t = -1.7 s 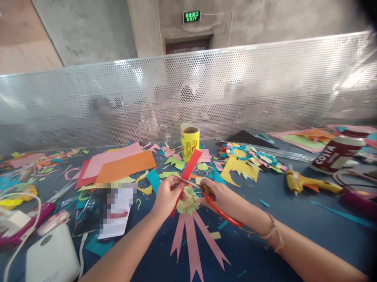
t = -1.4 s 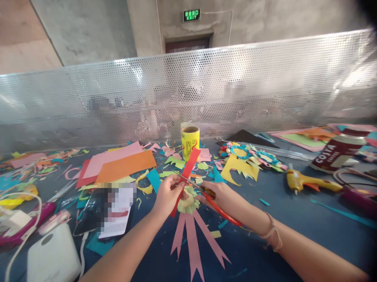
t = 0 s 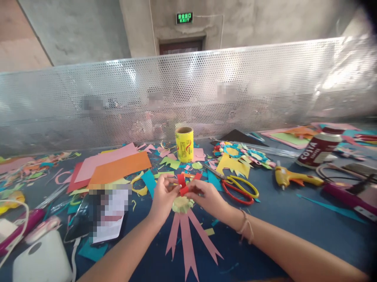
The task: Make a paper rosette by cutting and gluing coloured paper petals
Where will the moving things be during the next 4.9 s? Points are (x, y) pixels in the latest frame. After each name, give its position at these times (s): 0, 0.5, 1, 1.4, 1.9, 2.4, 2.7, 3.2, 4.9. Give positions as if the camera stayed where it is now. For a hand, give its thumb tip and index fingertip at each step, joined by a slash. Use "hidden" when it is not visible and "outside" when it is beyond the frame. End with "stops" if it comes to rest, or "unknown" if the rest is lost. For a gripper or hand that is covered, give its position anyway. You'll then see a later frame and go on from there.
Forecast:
red paper strip: (183, 185) (188, 184) (186, 185) (187, 185) (195, 191) (198, 193) (197, 193) (197, 193) (185, 184)
yellow hot glue gun: (293, 178) (293, 178) (289, 176) (269, 146) (228, 166) (227, 168) (226, 167) (226, 168) (263, 171)
left hand: (183, 185)/(176, 178) (188, 187)/(187, 190) (188, 185)/(186, 188) (190, 188)/(185, 189) (195, 193)/(195, 190) (197, 195)/(196, 192) (197, 196)/(196, 193) (197, 195)/(196, 192) (187, 183)/(181, 188)
right hand: (185, 194)/(186, 194) (206, 183)/(204, 180) (282, 170)/(298, 174) (264, 155)/(276, 152) (224, 171)/(231, 169) (226, 174)/(231, 176) (225, 174)/(230, 175) (226, 174)/(231, 177) (253, 166)/(265, 172)

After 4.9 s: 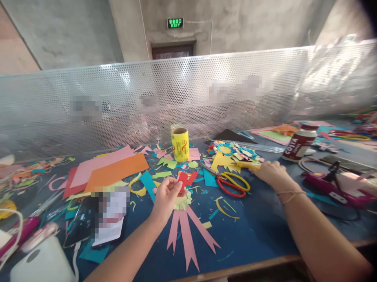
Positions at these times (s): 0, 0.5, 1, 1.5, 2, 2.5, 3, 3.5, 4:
red paper strip: (182, 181) (180, 180) (182, 179) (185, 183) (184, 183) (183, 183) (186, 188) stops
left hand: (184, 180)/(179, 186) (180, 179)/(178, 184) (182, 181)/(180, 186) (183, 182)/(182, 188) (182, 182)/(181, 188) (182, 182)/(181, 187) (185, 184)/(184, 190) stops
right hand: (243, 162)/(254, 167) (181, 181)/(184, 176) (182, 179)/(185, 179) stops

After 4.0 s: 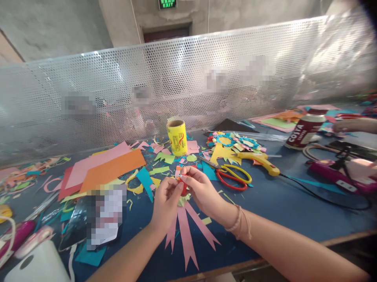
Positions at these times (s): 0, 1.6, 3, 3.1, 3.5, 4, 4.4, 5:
red paper strip: (184, 187) (181, 178) (174, 176) (174, 175) (175, 174) (187, 177) stops
yellow hot glue gun: (260, 161) (260, 161) (255, 157) (255, 154) (253, 137) (222, 158) (217, 161) (218, 162)
left hand: (182, 183)/(181, 189) (181, 181)/(179, 184) (172, 176)/(172, 177) (170, 176)/(173, 175) (169, 174)/(175, 176) (179, 176)/(179, 181) (182, 177)/(182, 182) (181, 178)/(183, 183)
right hand: (180, 176)/(184, 176) (184, 174)/(186, 174) (252, 158)/(251, 160) unknown

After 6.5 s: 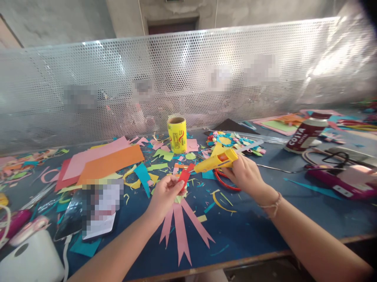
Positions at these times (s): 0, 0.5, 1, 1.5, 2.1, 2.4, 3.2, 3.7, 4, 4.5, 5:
red paper strip: (184, 178) (176, 172) (166, 166) (170, 164) (211, 135) (228, 131) (191, 154) (190, 157) (188, 161) (187, 165) (187, 167)
yellow hot glue gun: (219, 160) (232, 145) (264, 163) (264, 163) (264, 163) (264, 163) (264, 163) (264, 163) (264, 163) (264, 163) hidden
green paper rosette with pink tails: (179, 198) (179, 198) (179, 198) (179, 198) (179, 198) (179, 198) (169, 199) (169, 199) (173, 199) (174, 202) (176, 202)
left hand: (186, 180)/(181, 185) (178, 175)/(176, 179) (172, 173)/(169, 174) (174, 175)/(170, 172) (149, 175)/(151, 170) (161, 176)/(161, 175) (166, 179)/(164, 173) (165, 178)/(163, 169) (168, 180)/(166, 171) (170, 180)/(168, 173) (171, 181)/(170, 172)
right hand: (222, 164)/(226, 166) (228, 154)/(240, 151) (202, 165)/(203, 163) (173, 169)/(176, 171) (212, 139)/(215, 141) (225, 133)/(229, 135) (192, 156)/(197, 155) (192, 156)/(194, 150) (189, 160)/(187, 154) (186, 164)/(183, 159) (186, 165)/(182, 162)

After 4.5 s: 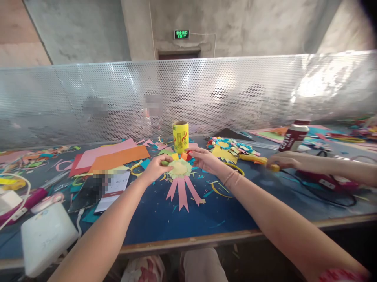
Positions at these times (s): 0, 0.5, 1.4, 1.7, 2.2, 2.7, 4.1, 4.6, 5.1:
red paper strip: (189, 155) (189, 157) (190, 157) (189, 157) (189, 156) (189, 157) (188, 155) (188, 150) (187, 167)
green paper rosette with pink tails: (180, 169) (180, 170) (181, 169) (180, 169) (180, 169) (180, 169) (180, 169) (180, 164) (174, 152)
left hand: (175, 167)/(173, 162) (175, 167)/(174, 162) (175, 167)/(173, 162) (176, 167)/(173, 161) (175, 167)/(173, 160) (176, 167)/(173, 161) (173, 166)/(172, 159) (172, 162)/(170, 158) (166, 155)/(168, 158)
right hand: (189, 154)/(186, 151) (188, 155)/(185, 153) (188, 155)/(185, 153) (188, 155)/(185, 152) (188, 155)/(185, 152) (188, 155)/(186, 153) (188, 153)/(184, 152) (185, 159)/(182, 148) (189, 166)/(180, 163)

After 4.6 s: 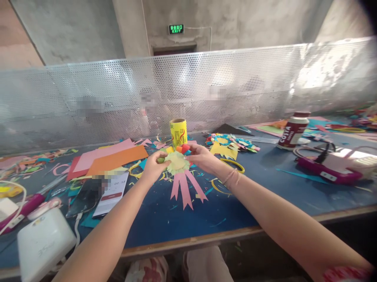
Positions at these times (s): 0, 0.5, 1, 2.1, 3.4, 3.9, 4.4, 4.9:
red paper strip: (186, 148) (185, 166) (185, 170) (190, 168) (186, 153) (182, 152) (179, 152) (179, 153)
green paper rosette with pink tails: (178, 163) (171, 152) (173, 153) (178, 155) (177, 160) (179, 170) stops
left hand: (171, 161)/(168, 157) (163, 155)/(165, 158) (165, 156)/(166, 158) (174, 159)/(169, 150) (178, 162)/(176, 159) (179, 162)/(176, 161) stops
right hand: (183, 158)/(180, 146) (187, 165)/(178, 162) (187, 165)/(176, 162) (189, 162)/(183, 161) (184, 162)/(181, 158) (179, 162)/(179, 161) (179, 162)/(180, 162) (184, 148)/(180, 155)

